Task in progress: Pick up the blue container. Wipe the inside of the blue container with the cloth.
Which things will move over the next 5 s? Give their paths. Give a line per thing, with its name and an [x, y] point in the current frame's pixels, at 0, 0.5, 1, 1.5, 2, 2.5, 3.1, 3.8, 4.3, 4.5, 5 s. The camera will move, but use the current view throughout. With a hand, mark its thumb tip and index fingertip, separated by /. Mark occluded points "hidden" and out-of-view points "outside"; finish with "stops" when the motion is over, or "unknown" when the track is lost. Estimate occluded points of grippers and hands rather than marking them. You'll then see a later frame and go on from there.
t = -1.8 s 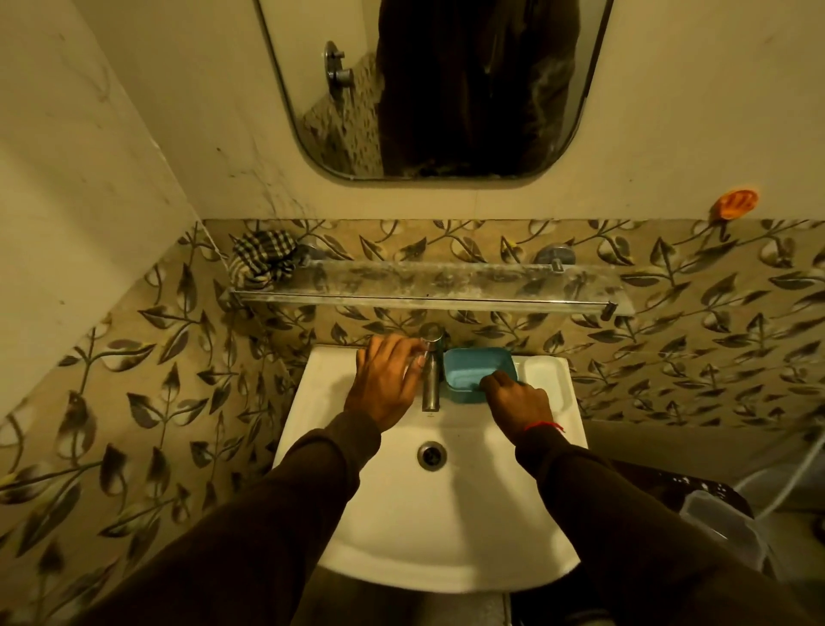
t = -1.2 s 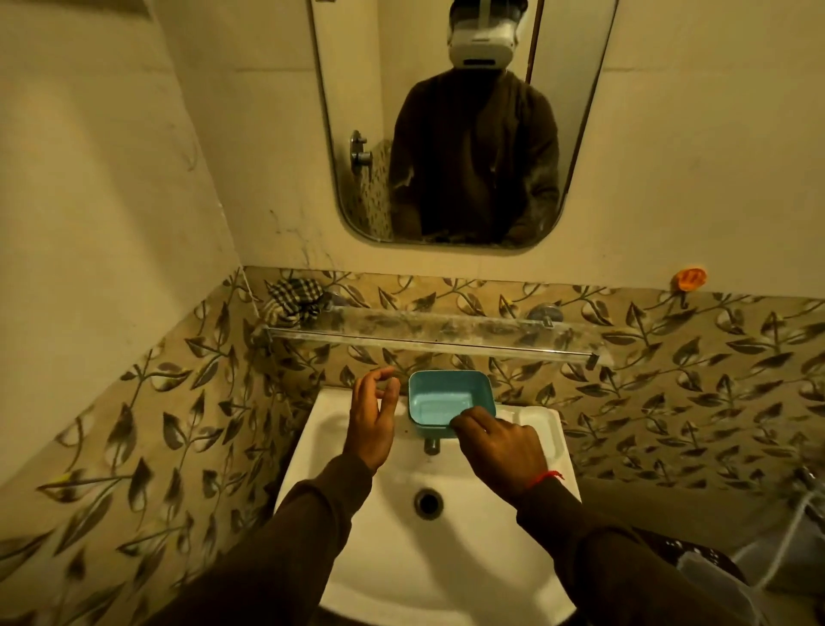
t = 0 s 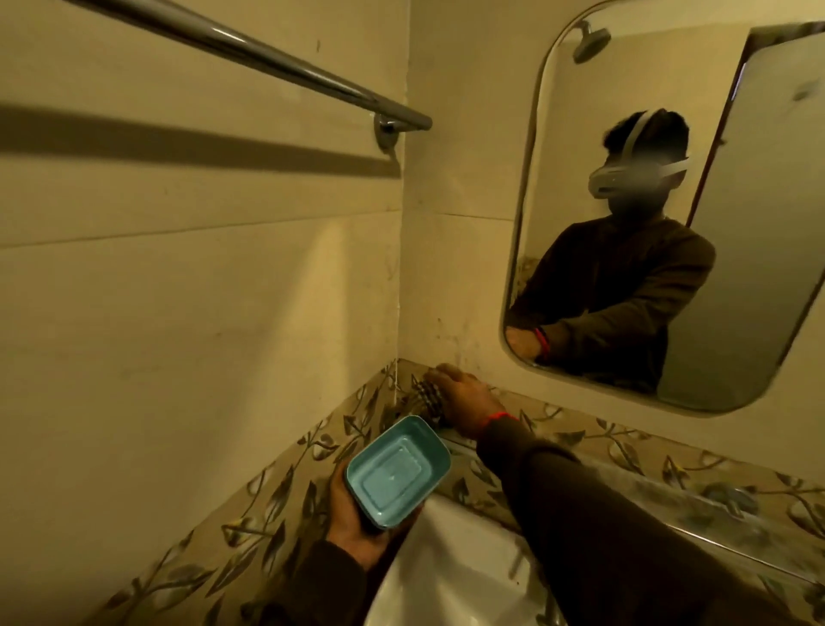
blue plastic container: [397, 471] [406, 429] [416, 383] [498, 387] [612, 413] [625, 437] [620, 452] [597, 440] [617, 448] [617, 460] [599, 458]
checkered cloth: [429, 399] [463, 389] [507, 376] [567, 358] [629, 419] [611, 449] [599, 457] [603, 510] [586, 463] [580, 470] [642, 493]

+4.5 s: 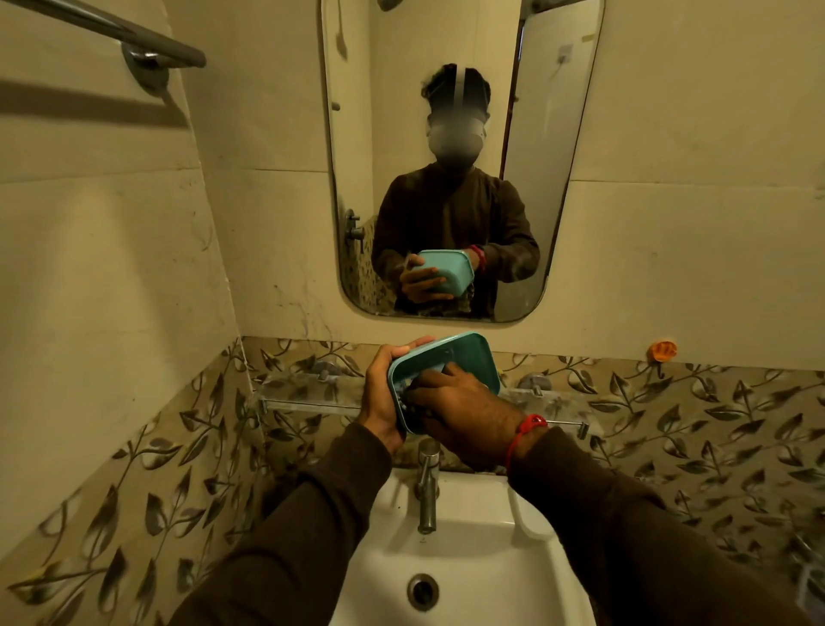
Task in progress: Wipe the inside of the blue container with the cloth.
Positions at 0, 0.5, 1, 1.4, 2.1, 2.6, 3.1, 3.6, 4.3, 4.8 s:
blue plastic container: [442, 377] [427, 380] [451, 362] [439, 348] [449, 370] [456, 384] [456, 349] [436, 350] [437, 372] [436, 376]
checkered cloth: [415, 394] [461, 397] [450, 417] [430, 409] [446, 457] [434, 434] [434, 404] [441, 412] [449, 380] [456, 417]
left hand: [407, 353]/[437, 346] [410, 349]/[434, 355] [392, 319]/[439, 357] [390, 324]/[451, 339] [406, 321]/[461, 372] [424, 344]/[448, 375] [405, 324]/[460, 342] [398, 318]/[451, 332] [402, 314]/[455, 334] [404, 317]/[457, 343]
right hand: [414, 414]/[397, 395] [450, 368]/[438, 348] [433, 400]/[415, 365] [410, 389]/[418, 331] [413, 419]/[417, 396] [411, 427]/[415, 373] [420, 364]/[426, 340] [423, 384]/[415, 345] [447, 348]/[440, 323] [434, 386]/[405, 347]

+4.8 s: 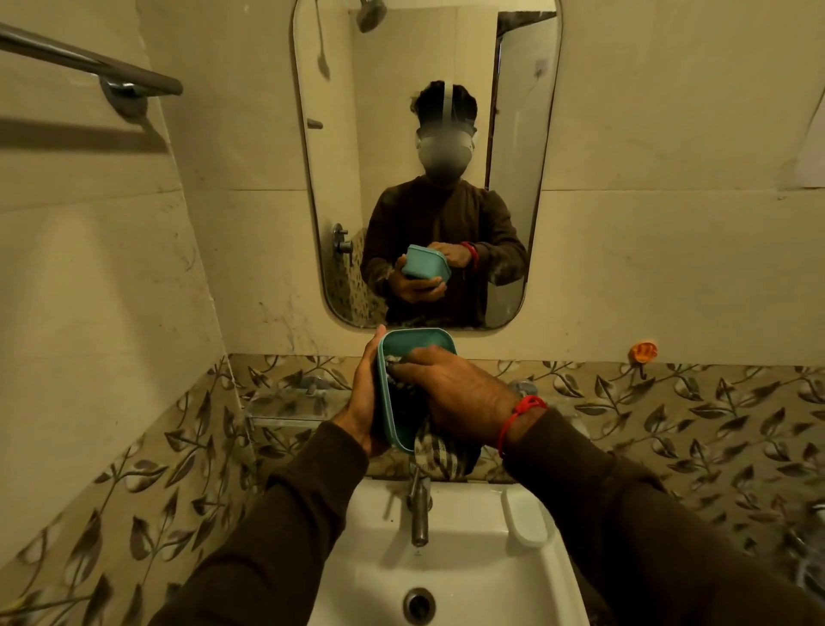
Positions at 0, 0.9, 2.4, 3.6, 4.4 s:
checkered cloth: [436, 426] [421, 418] [428, 391] [423, 428] [413, 422]
left hand: [383, 329]/[437, 353] [386, 332]/[434, 351] [384, 330]/[435, 342] [383, 331]/[430, 343] [389, 360]/[439, 377]
right hand: [413, 396]/[383, 358] [412, 392]/[402, 363] [414, 347]/[429, 318] [412, 396]/[402, 383] [404, 403]/[389, 382]

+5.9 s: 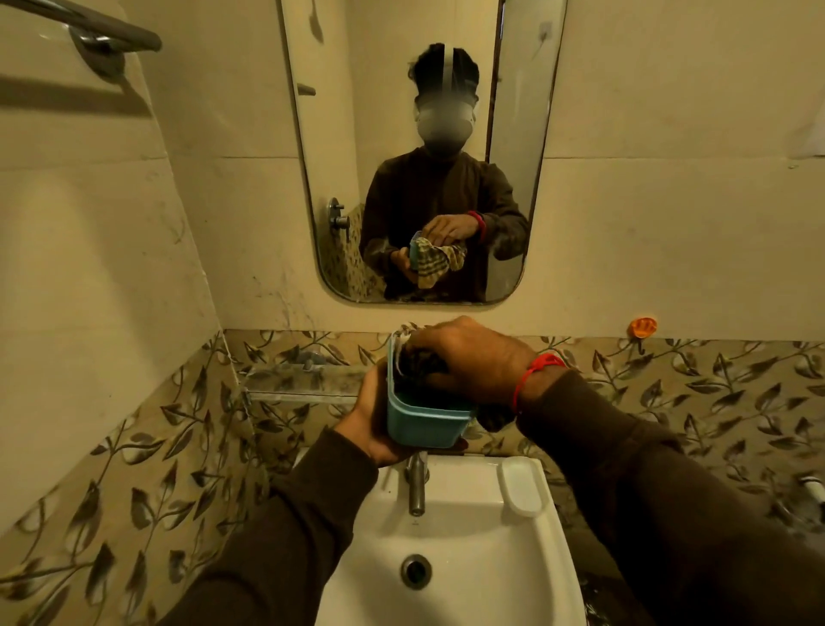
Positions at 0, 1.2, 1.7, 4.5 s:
blue plastic container: [429, 398] [412, 378] [399, 369] hidden
checkered cloth: [429, 372] [429, 346] [431, 368] [418, 358]
left hand: [404, 347]/[458, 378] [380, 327]/[427, 350] [370, 319]/[415, 328] unknown
right hand: [415, 374]/[398, 347] [407, 396]/[403, 354] [387, 395]/[384, 386] [393, 396]/[370, 350]

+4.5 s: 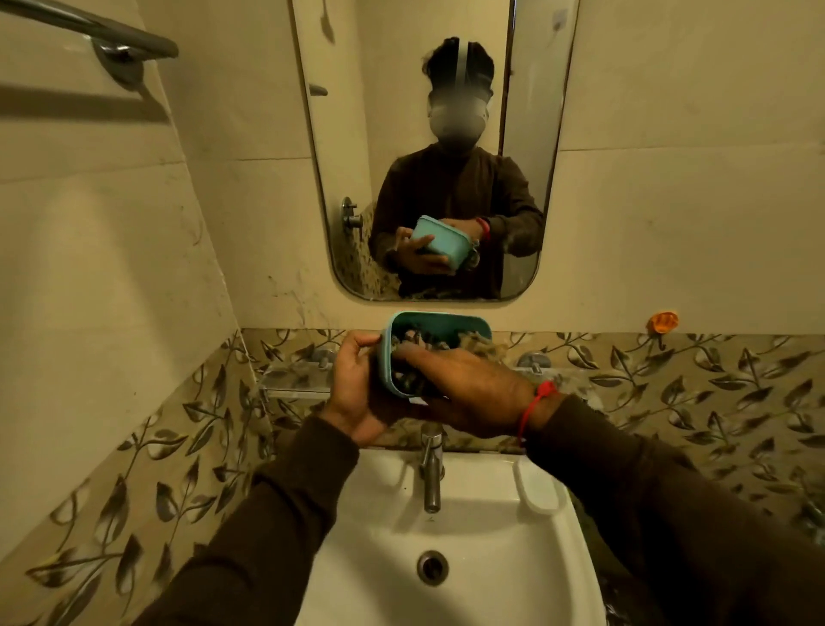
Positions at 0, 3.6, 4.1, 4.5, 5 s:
blue plastic container: hidden [391, 371] [399, 374] [409, 386] [410, 388]
checkered cloth: [432, 355] [422, 315] [502, 282] [421, 384] [431, 398]
right hand: [407, 394]/[384, 348] [443, 279]/[450, 255] [530, 229]/[528, 203] [416, 391]/[398, 372] [409, 393]/[400, 363]

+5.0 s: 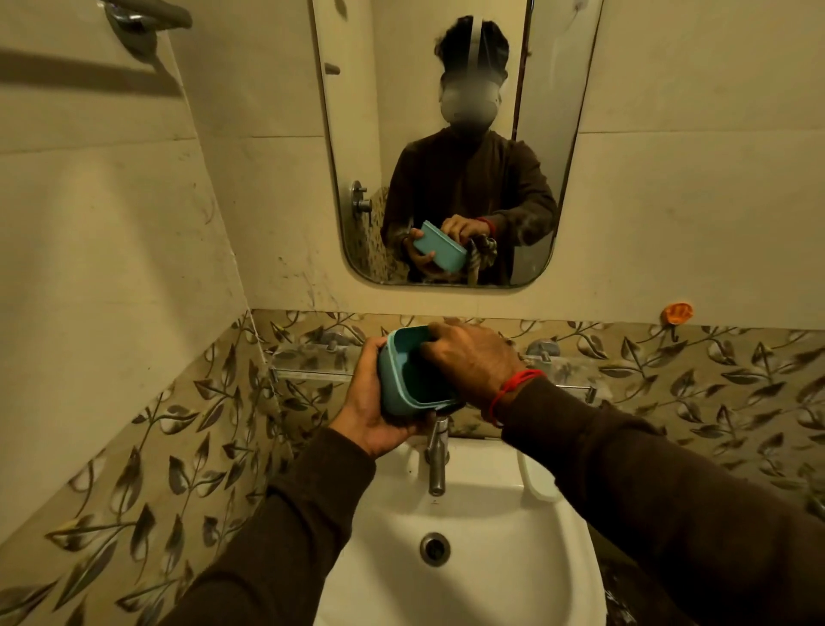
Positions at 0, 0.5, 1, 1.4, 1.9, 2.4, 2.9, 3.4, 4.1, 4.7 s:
blue plastic container: [420, 370] [429, 378] [418, 359] [420, 362] [411, 378] [421, 385] [416, 375] [402, 359] stops
checkered cloth: [441, 381] [498, 431] [431, 399] [417, 396] [420, 375] [430, 374] [446, 445] [424, 414] [433, 385] [417, 446]
left hand: [400, 338]/[445, 353] [399, 341]/[432, 346] [384, 328]/[434, 338] [375, 337]/[429, 345] [379, 341]/[431, 352] [395, 346]/[438, 360] [381, 340]/[420, 339] [357, 327]/[411, 332] [363, 328]/[392, 310] [360, 336]/[392, 320]
right hand: [419, 375]/[410, 345] [440, 399]/[433, 373] [395, 369]/[384, 342] [399, 387]/[378, 363] [449, 402]/[407, 380] [448, 406]/[423, 354] [400, 405]/[385, 385] [398, 376]/[393, 378] [424, 385]/[411, 325] [384, 395]/[356, 371]

